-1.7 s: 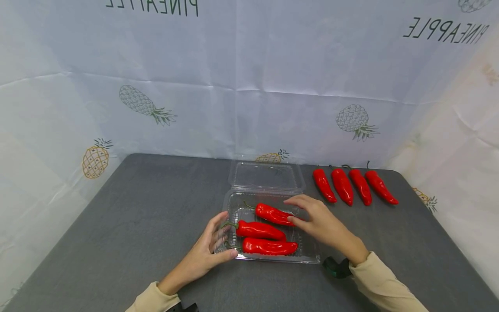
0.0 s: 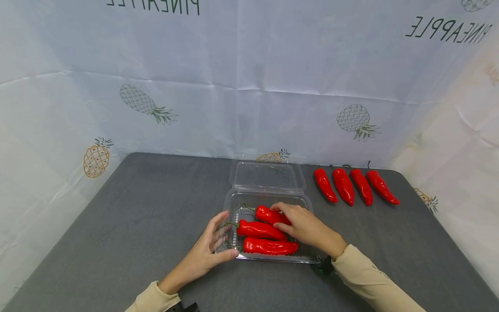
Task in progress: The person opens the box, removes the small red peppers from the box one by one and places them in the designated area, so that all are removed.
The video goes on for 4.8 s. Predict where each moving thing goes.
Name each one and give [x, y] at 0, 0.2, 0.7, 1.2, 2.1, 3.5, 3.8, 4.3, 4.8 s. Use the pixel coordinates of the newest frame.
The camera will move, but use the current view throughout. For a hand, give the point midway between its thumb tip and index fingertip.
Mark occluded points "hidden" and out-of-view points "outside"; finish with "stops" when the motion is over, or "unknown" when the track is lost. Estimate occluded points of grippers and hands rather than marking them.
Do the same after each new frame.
red pepper: [273, 217] [273, 218] [274, 216] [280, 211] [311, 209] [339, 222] [341, 227] stops
right hand: [273, 222] [273, 222] [274, 219] [280, 212] [310, 207] [338, 214] [339, 218] stops

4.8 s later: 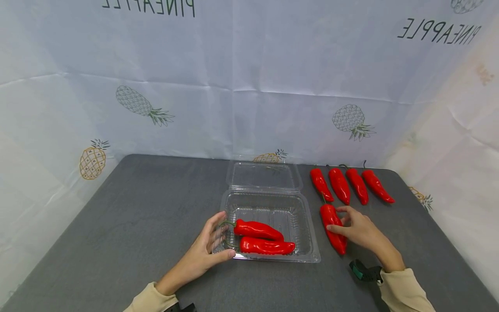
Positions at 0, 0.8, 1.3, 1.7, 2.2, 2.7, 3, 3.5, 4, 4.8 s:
red pepper: [258, 230] [258, 230] [258, 230] [258, 230] [258, 230] [258, 230] [258, 230] [257, 229] [262, 221] [291, 207]
right hand: [335, 221] [331, 215] [318, 217] [301, 223] [279, 229] [260, 233] [258, 234] [256, 233] [264, 225] [296, 212]

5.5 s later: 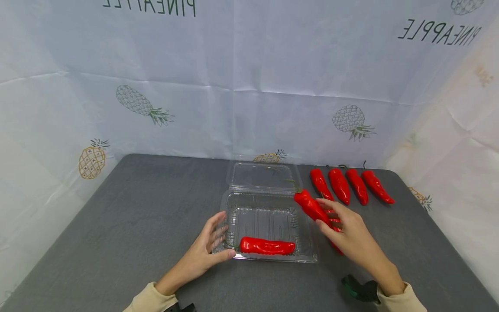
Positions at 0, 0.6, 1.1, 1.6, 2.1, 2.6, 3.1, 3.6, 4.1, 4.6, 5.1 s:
red pepper: [315, 211] [340, 210] [350, 215] [354, 219] [357, 223] stops
right hand: [320, 214] [344, 211] [353, 214] [357, 217] [360, 220] [361, 224] [361, 223] [351, 218] [338, 219] [316, 225] [290, 233]

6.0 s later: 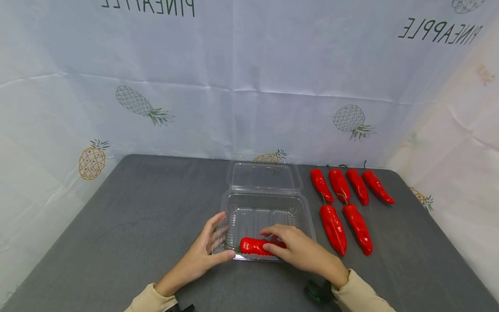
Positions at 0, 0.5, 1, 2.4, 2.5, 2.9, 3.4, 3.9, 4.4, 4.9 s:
red pepper: [264, 247] [264, 246] [265, 245] [276, 234] [279, 231] [299, 222] [322, 215] [353, 209] [374, 215] hidden
right hand: [261, 245] [258, 246] [257, 247] [269, 234] [272, 232] [293, 222] [319, 213] [353, 205] [375, 207] unknown

